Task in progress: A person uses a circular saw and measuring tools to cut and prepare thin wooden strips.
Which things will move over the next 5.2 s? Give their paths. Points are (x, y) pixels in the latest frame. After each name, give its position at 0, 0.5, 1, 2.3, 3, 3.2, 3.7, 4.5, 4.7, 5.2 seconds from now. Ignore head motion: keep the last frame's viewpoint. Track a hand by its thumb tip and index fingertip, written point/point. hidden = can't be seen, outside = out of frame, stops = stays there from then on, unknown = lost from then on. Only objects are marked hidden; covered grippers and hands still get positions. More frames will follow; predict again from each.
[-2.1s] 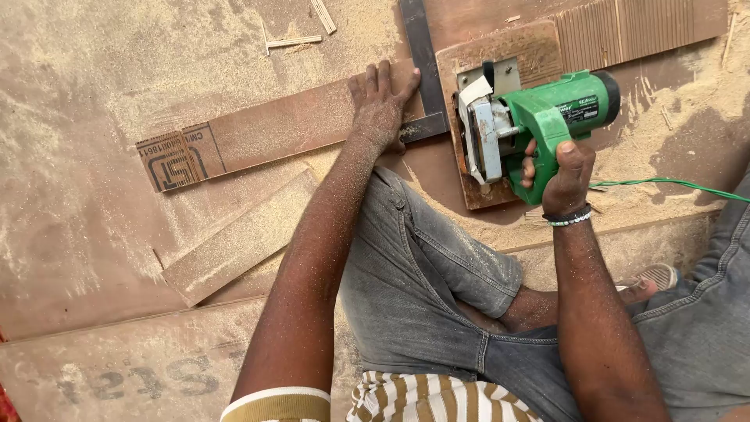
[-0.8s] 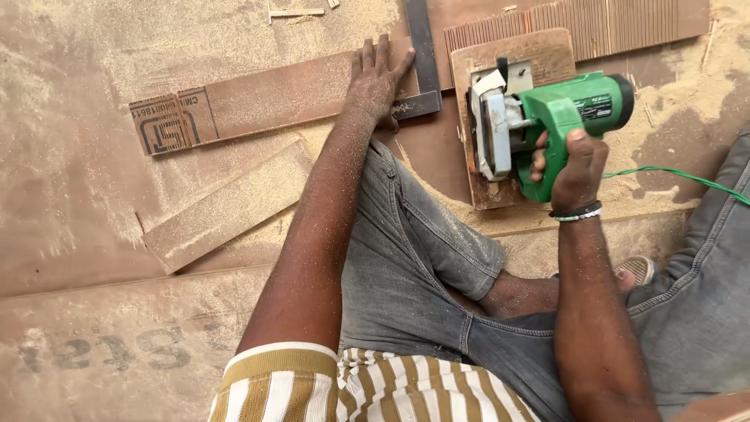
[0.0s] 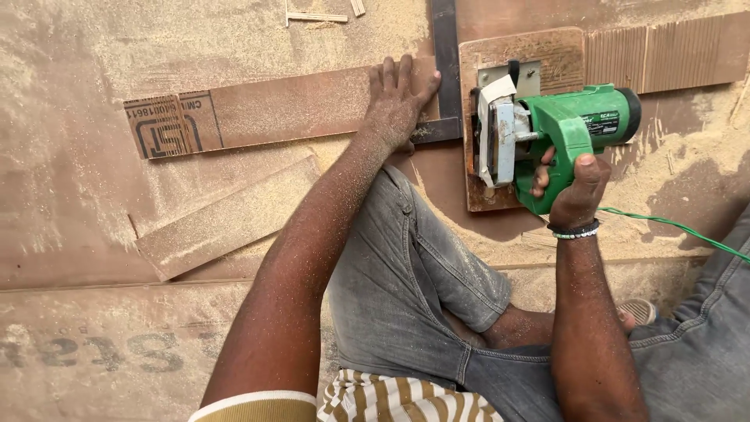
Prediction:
green circular saw with wooden base plate: (545, 127) (535, 52) (580, 98) (544, 101) (551, 10) (571, 109) (555, 166) (545, 87) (541, 59) (567, 96)
left hand: (410, 150)/(439, 74) (407, 155)/(435, 75) (416, 159)/(441, 76) (409, 143)/(439, 68) (418, 142)/(439, 63) (417, 126)/(438, 68) (424, 140)/(440, 59) (420, 148)/(443, 71) (412, 135)/(436, 75) (410, 168)/(430, 85)
right hand: (586, 154)/(546, 160) (591, 60)/(544, 82) (664, 117)/(598, 135) (592, 123)/(549, 132) outside/(563, 18) (653, 129)/(592, 137) (605, 193)/(564, 194) (596, 104)/(554, 114) (593, 71)/(548, 86) (640, 114)/(587, 118)

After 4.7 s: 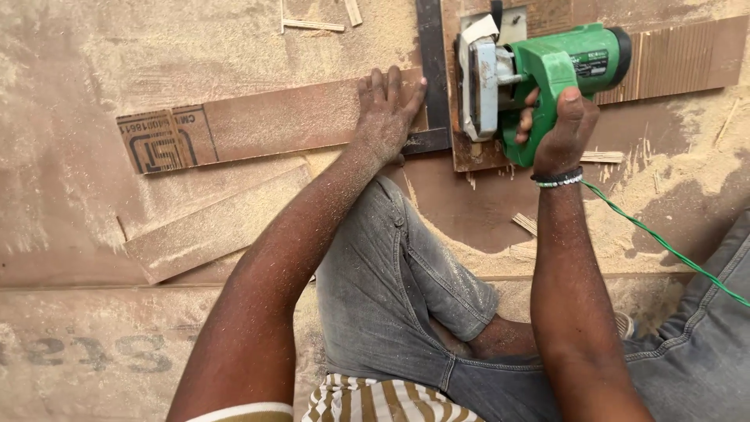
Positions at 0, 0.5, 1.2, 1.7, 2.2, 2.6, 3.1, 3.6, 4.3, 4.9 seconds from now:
green circular saw with wooden base plate: (530, 73) (555, 111) (539, 164) (532, 126) (517, 43) (539, 59) (530, 184) (527, 171) (499, 99) (567, 145)
black metal try square: (435, 82) (425, 85) (439, 75) (438, 80) (413, 65) (407, 76) (415, 73) (413, 89) (396, 125) (408, 109)
left hand: (397, 140)/(423, 80) (395, 174)/(417, 90) (409, 164)/(427, 75) (403, 155)/(428, 77) (386, 160)/(406, 75) (389, 168)/(396, 86) (385, 146)/(405, 78) (383, 164)/(406, 107) (400, 215)/(396, 138) (396, 203)/(401, 121)
right hand: (580, 88)/(535, 100) (625, 133)/(572, 134) (588, 192)/(547, 193) (579, 152)/(538, 157) (556, 52)/(513, 72) (593, 74)/(544, 95) (567, 210)/(533, 216) (567, 203)/(530, 208) (530, 102)/(499, 130) (625, 162)/(575, 167)

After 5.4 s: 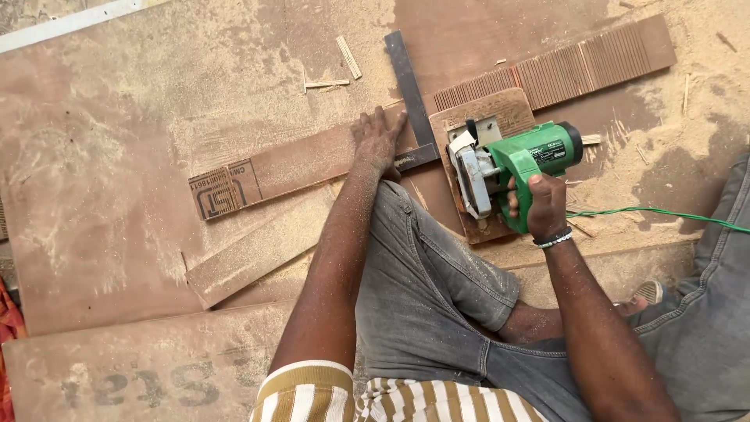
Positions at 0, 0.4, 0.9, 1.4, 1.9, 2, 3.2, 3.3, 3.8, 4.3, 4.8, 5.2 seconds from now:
green circular saw with wooden base plate: (502, 159) (499, 149) (512, 111) (476, 84) (535, 127) (530, 147) (506, 136) (506, 133) (502, 136) (499, 121) (458, 66) (531, 81)
black metal try square: (412, 103) (421, 107) (438, 115) (428, 109) (427, 99) (427, 100) (435, 102) (435, 103) (439, 107) (434, 107) (413, 105) (405, 98)
left hand: (396, 178)/(405, 110) (398, 164)/(412, 110) (398, 137)/(427, 91) (395, 163)/(417, 96) (404, 162)/(417, 94) (406, 161)/(417, 92) (407, 163)/(424, 95) (407, 165)/(424, 96) (403, 158)/(423, 91) (400, 135)/(423, 93) (384, 146)/(403, 103) (390, 164)/(401, 108)
right hand: (535, 172)/(514, 188) (539, 164)/(514, 177) (554, 115)/(523, 126) (531, 53)/(498, 69) (587, 144)/(549, 155) (575, 168)/(543, 177) (548, 151)/(524, 161) (548, 150)/(523, 161) (544, 152)/(520, 163) (543, 138)/(515, 151) (501, 41)/(478, 61) (568, 87)/(552, 96)

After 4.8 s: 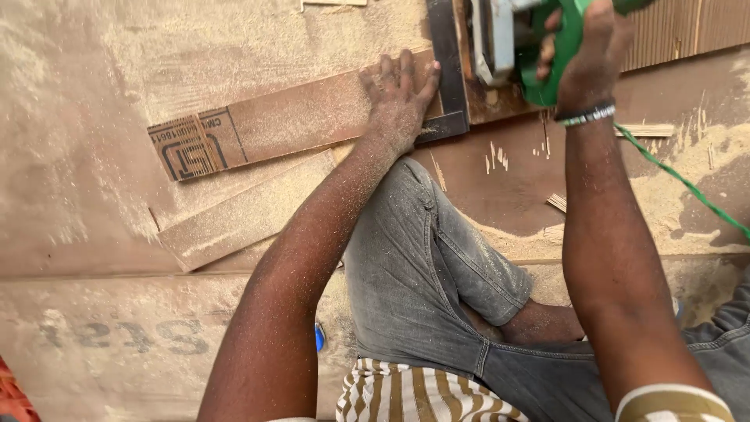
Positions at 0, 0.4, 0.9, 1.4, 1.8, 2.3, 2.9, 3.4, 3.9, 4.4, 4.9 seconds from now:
green circular saw with wooden base plate: (527, 35) (649, 90) outside outside outside outside (635, 163) (597, 126) (583, 117) (569, 110) (569, 83)
black metal try square: (448, 70) (438, 60) (468, 73) (420, 37) (431, 41) (445, 30) (447, 29) (455, 17) (466, 22) (465, 58) (463, 61)
left hand: (406, 121)/(435, 68) (410, 143)/(431, 73) (419, 134)/(385, 101) (392, 131)/(367, 44) (395, 150)/(371, 49) (399, 142)/(395, 41) (430, 143)/(417, 30) (429, 135)/(422, 34) (431, 131)/(447, 45) (427, 136)/(450, 59) (423, 134)/(451, 58)
right hand: (606, 8)/(556, 28) (712, 115)/(671, 113) outside outside outside outside (737, 170)/(664, 152) (667, 144)/(602, 150) (645, 148)/(586, 160) (641, 131)/(579, 151) (645, 109)/(582, 130)

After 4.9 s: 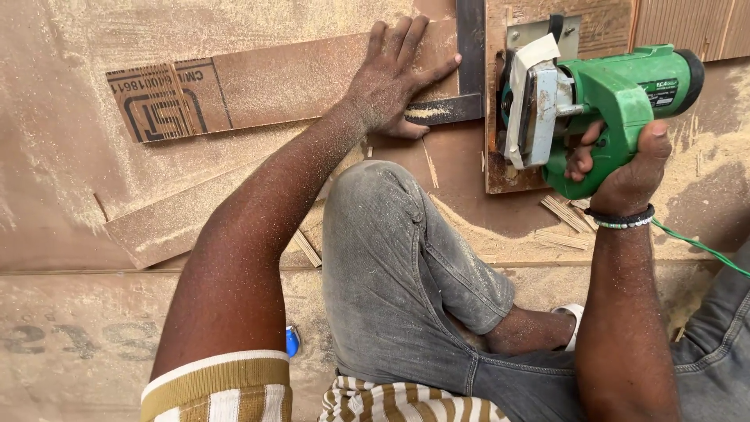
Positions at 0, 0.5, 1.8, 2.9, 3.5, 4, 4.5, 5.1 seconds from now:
green circular saw with wooden base plate: (588, 96) (588, 7) (589, 123) (637, 108) (583, 145) (588, 99) (598, 37) (583, 150)
black metal try square: (471, 61) (468, 43) (480, 66) (478, 60) (479, 70) (475, 66) stops
left hand: (421, 138)/(459, 57) (424, 144)/(454, 61) (421, 144)/(468, 67) (435, 152)/(467, 67) (425, 141)/(466, 64) (417, 147)/(463, 63) (417, 153)/(465, 67) (426, 147)/(465, 64)
right hand: (672, 132)/(596, 148) (683, 25)/(600, 65) (664, 172)/(591, 176) outside/(668, 168) (655, 202)/(590, 205) (671, 153)/(597, 159) (704, 41)/(614, 58) (661, 202)/(593, 203)

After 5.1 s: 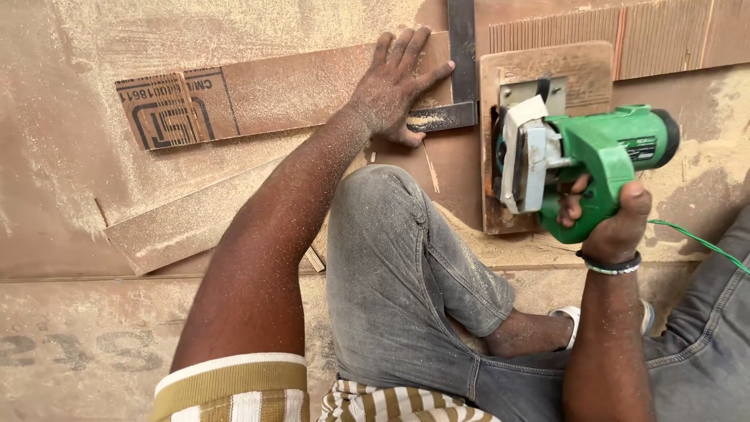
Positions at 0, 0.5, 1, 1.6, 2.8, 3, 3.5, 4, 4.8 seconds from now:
green circular saw with wooden base plate: (568, 143) (569, 125) (573, 90) outside (570, 108) (571, 79) (583, 3) (580, 146) (561, 102)
right hand: (644, 188)/(580, 194) (639, 173)/(575, 178) (651, 132)/(584, 143) (681, 16)/(598, 32) (637, 155)/(573, 163) (646, 122)/(580, 136) (680, 22)/(595, 42) (665, 198)/(594, 203) (634, 151)/(571, 159)

